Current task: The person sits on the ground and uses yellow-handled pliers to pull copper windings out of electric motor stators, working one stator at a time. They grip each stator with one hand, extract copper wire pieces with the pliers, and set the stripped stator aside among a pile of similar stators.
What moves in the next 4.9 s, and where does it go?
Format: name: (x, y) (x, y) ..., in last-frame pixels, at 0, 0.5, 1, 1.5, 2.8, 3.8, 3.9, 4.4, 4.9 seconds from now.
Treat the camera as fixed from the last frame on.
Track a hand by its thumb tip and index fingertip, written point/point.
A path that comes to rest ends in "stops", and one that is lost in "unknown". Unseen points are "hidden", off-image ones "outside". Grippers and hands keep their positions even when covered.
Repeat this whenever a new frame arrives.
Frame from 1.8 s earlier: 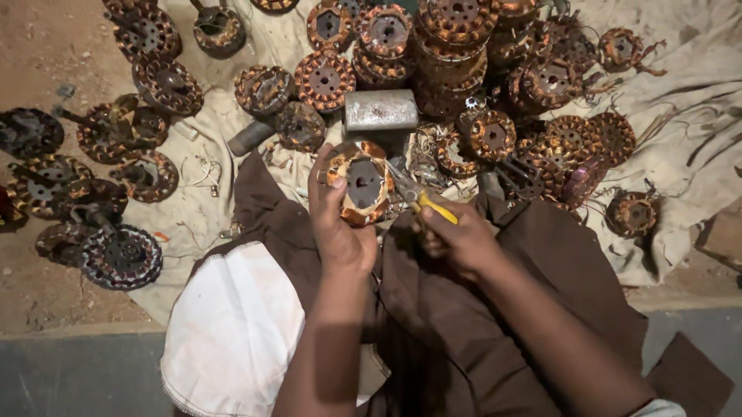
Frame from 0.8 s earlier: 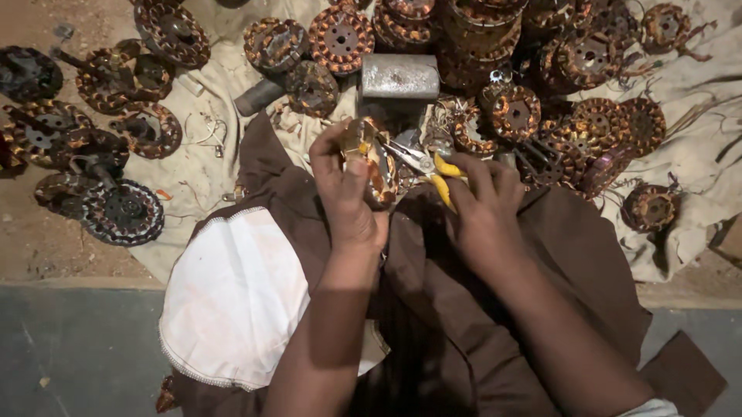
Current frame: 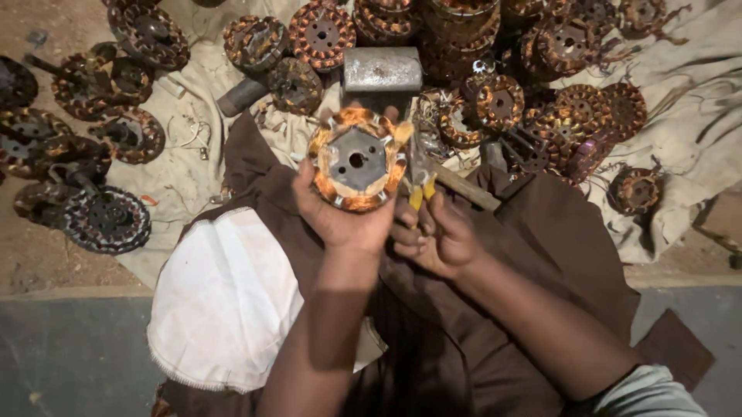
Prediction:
copper-wound motor stator: (357, 160) (395, 158) (392, 165) (380, 151) (364, 156) (376, 157) (378, 154) (338, 158) (333, 172)
yellow-handled pliers: (421, 180) (460, 175) (457, 160) (443, 160) (423, 161) (428, 168) (432, 161) (388, 170) (376, 170)
left hand: (303, 163)/(333, 110) (341, 161)/(350, 114) (367, 144)/(369, 125) (349, 142)/(345, 126) (342, 155)/(329, 125) (375, 163)/(349, 124) (378, 163)/(350, 122) (330, 165)/(328, 134) (308, 167)/(312, 144)
right hand: (444, 194)/(432, 228) (483, 192)/(466, 222) (469, 171)/(455, 196) (456, 183)/(429, 184) (441, 195)/(434, 168) (442, 188)/(440, 170) (447, 198)/(447, 169) (389, 194)/(386, 192) (399, 199)/(397, 187)

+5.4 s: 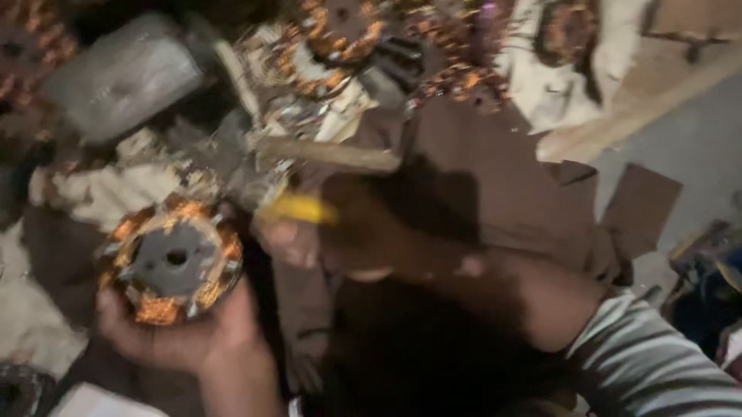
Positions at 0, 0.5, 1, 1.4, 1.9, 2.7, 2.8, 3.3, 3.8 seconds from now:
copper-wound motor stator: (173, 259) (187, 233) (191, 227) (192, 222) (152, 250) (153, 259) (161, 258) (186, 244) (151, 270)
yellow-handled pliers: (278, 203) (268, 174) (272, 164) (267, 180) (270, 214) (263, 198) (261, 198) (260, 206) (266, 212)
left hand: (104, 304)/(115, 245) (56, 307)/(110, 204) (73, 279)/(114, 196) (138, 239)/(115, 176) (106, 274)/(49, 207) (119, 280)/(47, 213) (119, 277)/(57, 209) (126, 269)/(104, 204) (118, 291)/(44, 235)
right hand: (274, 243)/(273, 249) (318, 201)/(288, 174) (327, 200)/(298, 168) (290, 210)/(288, 181) (304, 227)/(303, 242) (295, 222)/(290, 219) (289, 222)/(280, 219) (260, 237)/(280, 227) (300, 245)/(282, 227)

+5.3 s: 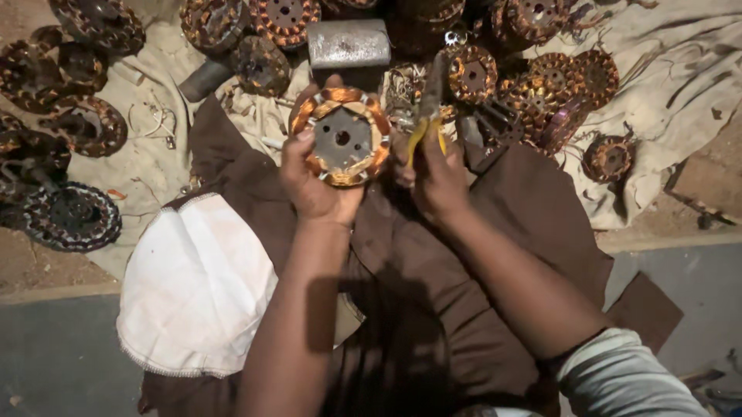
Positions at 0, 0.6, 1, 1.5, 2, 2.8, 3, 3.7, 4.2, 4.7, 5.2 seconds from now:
copper-wound motor stator: (341, 137) (338, 128) (338, 132) (340, 130) (376, 145) (329, 121) (334, 122) (353, 134) (376, 140) (400, 153) (380, 151)
yellow-handled pliers: (429, 114) (394, 117) (391, 131) (401, 132) (429, 110) (413, 109) (397, 114) (420, 115) (421, 105) (465, 88) (458, 89)
left hand: (309, 135)/(315, 86) (324, 119)/(303, 81) (331, 120)/(303, 90) (307, 138)/(313, 77) (371, 153)/(362, 99) (320, 115)/(288, 82) (329, 114)/(287, 77) (329, 133)/(315, 91) (373, 133)/(361, 89) (365, 121)/(374, 114) (356, 118)/(374, 111)
right hand: (432, 125)/(406, 138) (411, 157)/(409, 122) (392, 152)/(404, 136) (413, 143)/(401, 166) (395, 142)/(418, 151) (425, 151)/(424, 114) (422, 155)/(419, 123) (411, 131)/(402, 144) (407, 134)/(411, 134) (424, 133)/(433, 126) (440, 118)/(434, 112)

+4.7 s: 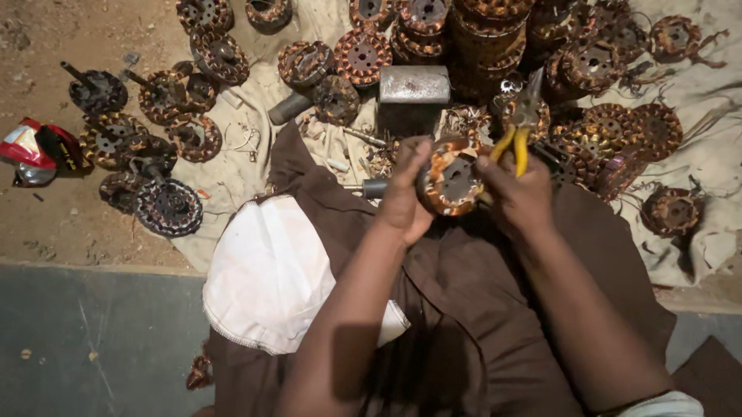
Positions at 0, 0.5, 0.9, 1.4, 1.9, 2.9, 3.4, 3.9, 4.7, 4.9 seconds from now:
copper-wound motor stator: (454, 177) (437, 174) (307, 130) (381, 136) (388, 142) (397, 157) (401, 143) (407, 150) stops
yellow-handled pliers: (521, 124) (514, 124) (483, 131) (448, 156) (444, 157) (451, 195) (461, 150) (457, 147) (455, 163) (447, 168)
left hand: (427, 145)/(435, 140) (418, 143)/(434, 139) (267, 131)/(286, 110) (347, 143)/(342, 99) (394, 151)/(366, 105) (358, 153)/(385, 116) (385, 141)/(371, 98) (394, 136)/(387, 106) (389, 140)/(394, 110) (368, 132)/(389, 109)
right hand: (478, 161)/(488, 156) (495, 149)/(489, 145) (474, 162)/(463, 163) (451, 185)/(460, 162) (450, 191)/(456, 162) (472, 201)/(463, 233) (467, 187)/(468, 154) (464, 191)/(468, 156) (464, 184)/(450, 198) (459, 190)/(440, 195)

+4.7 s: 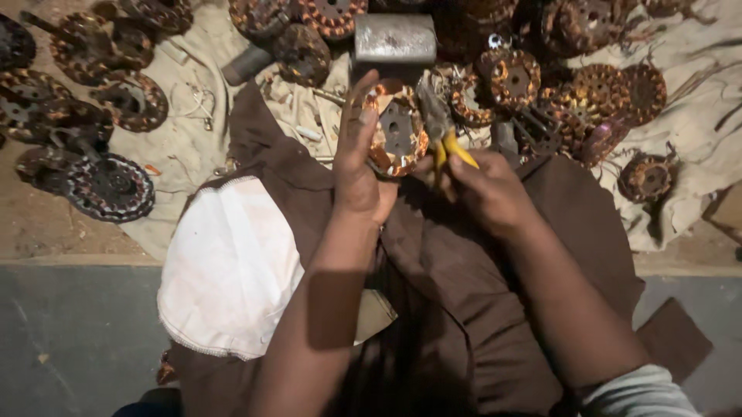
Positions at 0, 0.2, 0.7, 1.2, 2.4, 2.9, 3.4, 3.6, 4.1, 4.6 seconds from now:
copper-wound motor stator: (393, 130) (390, 127) (384, 122) (398, 129) (411, 116) (416, 126) (423, 146) (409, 140) (398, 163) (425, 213)
yellow-handled pliers: (442, 136) (433, 142) (421, 149) (432, 154) (436, 163) (430, 180) (448, 181) (445, 165) (428, 153) (454, 233)
left hand: (370, 113)/(374, 75) (345, 104)/(368, 73) (354, 102)/(370, 65) (393, 123)/(400, 82) (439, 135)/(423, 77) (427, 141)/(425, 88) (398, 150)/(427, 70) (410, 138)/(422, 83) (384, 140)/(381, 94) (435, 253)/(442, 127)
right hand: (452, 160)/(435, 175) (447, 168)/(424, 171) (439, 175)/(412, 184) (434, 172)/(414, 175) (448, 173)/(419, 198) (434, 202)/(404, 217) (480, 217)/(446, 220) (444, 228)/(446, 186) (435, 169)/(460, 140) (472, 244)/(475, 285)

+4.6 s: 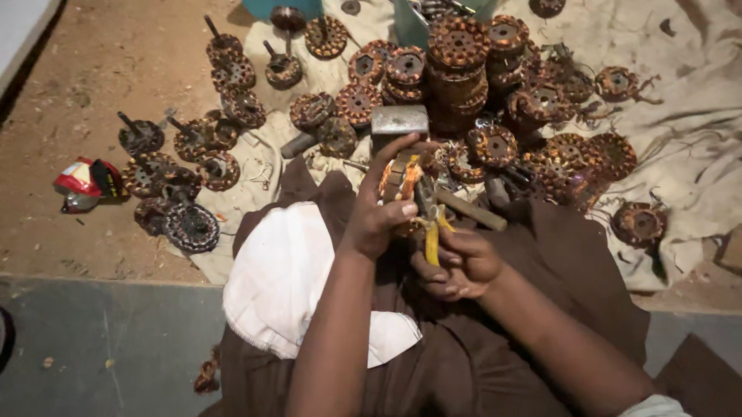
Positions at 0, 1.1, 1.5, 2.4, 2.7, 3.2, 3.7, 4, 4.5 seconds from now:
copper-wound motor stator: (402, 189) (396, 162) (388, 166) (397, 165) (401, 171) stops
yellow-handled pliers: (432, 220) (423, 188) (419, 189) (412, 195) (423, 181) (421, 194) stops
left hand: (407, 209)/(411, 139) (365, 144)/(397, 131) (366, 144)/(386, 127) (400, 168)/(399, 128) (401, 148)/(399, 137) (361, 139)/(397, 138) (358, 140)/(400, 140) (360, 141)/(399, 140) (385, 144)/(399, 136)
right hand: (447, 227)/(453, 260) (425, 212)/(425, 205) (423, 211)/(422, 194) (421, 207)/(415, 225) (423, 196)/(430, 179) (426, 210)/(415, 211) (425, 212)/(421, 214) (426, 213)/(425, 217) (422, 203)/(419, 203)

